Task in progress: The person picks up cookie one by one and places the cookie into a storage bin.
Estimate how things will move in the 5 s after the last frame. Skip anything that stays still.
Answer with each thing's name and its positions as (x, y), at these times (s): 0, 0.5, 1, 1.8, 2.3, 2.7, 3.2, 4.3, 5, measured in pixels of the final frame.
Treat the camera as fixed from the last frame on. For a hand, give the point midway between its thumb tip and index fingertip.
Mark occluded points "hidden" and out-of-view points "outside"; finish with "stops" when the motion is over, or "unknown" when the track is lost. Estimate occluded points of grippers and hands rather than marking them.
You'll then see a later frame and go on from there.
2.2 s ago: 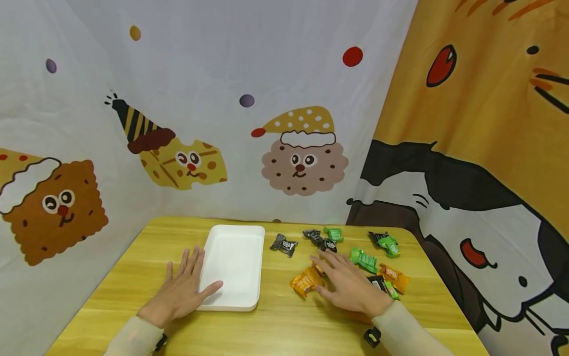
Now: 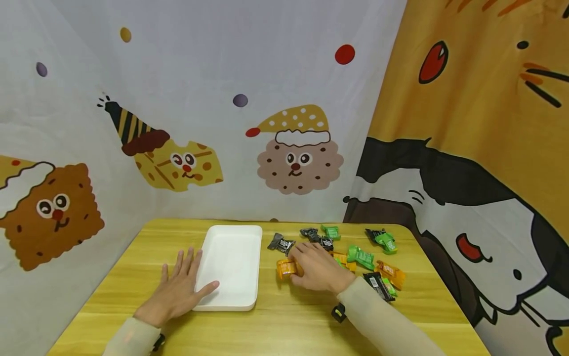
orange wrapped cookie: (288, 269) (269, 250) (246, 245) (237, 250) (235, 255) (238, 260) (242, 261) stops
right hand: (292, 271) (273, 253) (250, 248) (241, 253) (240, 256) (236, 254) (245, 252) (281, 243) (279, 249)

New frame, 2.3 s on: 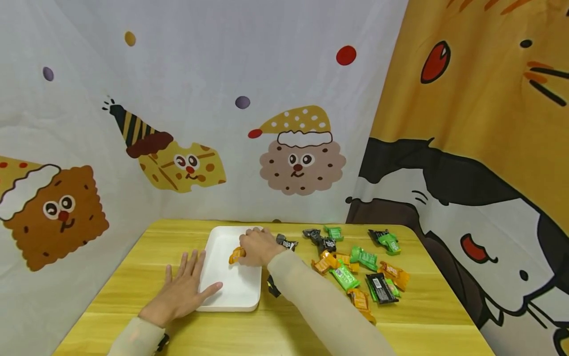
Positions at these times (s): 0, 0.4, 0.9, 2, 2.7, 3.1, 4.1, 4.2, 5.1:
black wrapped cookie: (286, 243) (286, 243) (286, 243) (286, 243) (281, 245) (281, 246) (279, 238) (276, 236) (251, 235)
right hand: (243, 256) (239, 255) (247, 252) (284, 244) (282, 250) (283, 252) (280, 242) (277, 241) (253, 239)

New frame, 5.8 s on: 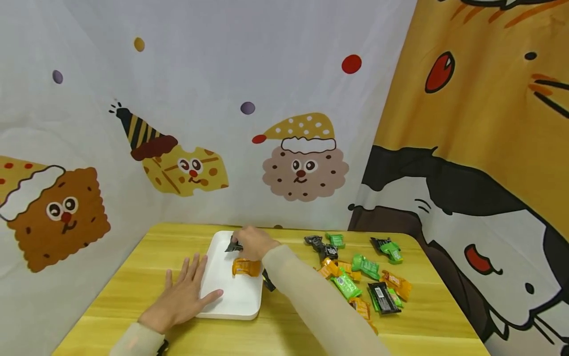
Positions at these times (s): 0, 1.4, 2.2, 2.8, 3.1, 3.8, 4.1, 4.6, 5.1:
right hand: (236, 250) (251, 246) (287, 243) (333, 241) (354, 242) (386, 246) (389, 249) stops

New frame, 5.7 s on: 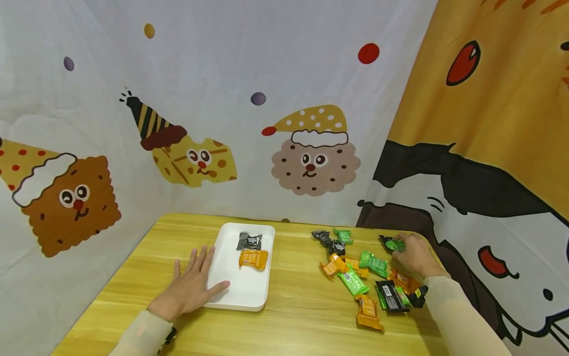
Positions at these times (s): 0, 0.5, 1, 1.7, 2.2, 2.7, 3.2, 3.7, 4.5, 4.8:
green wrapped cookie: (395, 244) (386, 240) (370, 238) (335, 241) (311, 244) (281, 247) (251, 252) (235, 253) (225, 256) (225, 255)
right hand: (396, 248) (386, 242) (368, 240) (334, 242) (308, 245) (279, 249) (251, 255) (236, 257) (227, 259) (228, 254)

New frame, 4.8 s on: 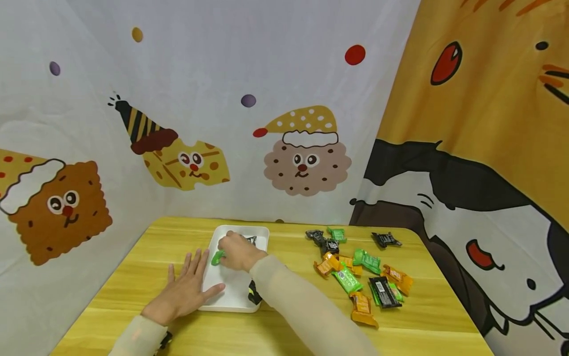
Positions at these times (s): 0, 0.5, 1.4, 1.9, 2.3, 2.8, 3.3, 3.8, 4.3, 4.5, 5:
right hand: (222, 256) (227, 255) (254, 252) (274, 250) (292, 250) (314, 248) (325, 245) stops

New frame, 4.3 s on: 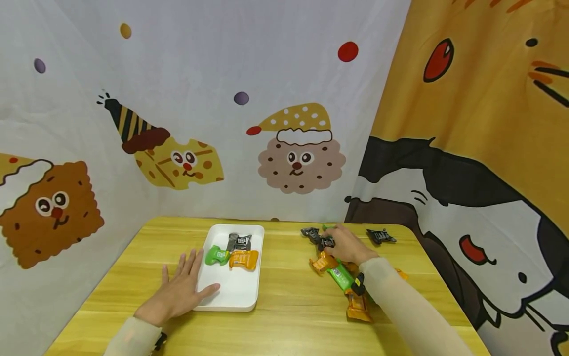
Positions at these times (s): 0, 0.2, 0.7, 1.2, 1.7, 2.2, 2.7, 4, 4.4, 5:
black wrapped cookie: (326, 242) (326, 243) (326, 243) (325, 243) (325, 243) (326, 240) (323, 235) (287, 243) (274, 248) (256, 255)
right hand: (324, 244) (324, 244) (324, 244) (324, 246) (325, 245) (325, 242) (322, 237) (285, 246) (273, 250) (256, 257)

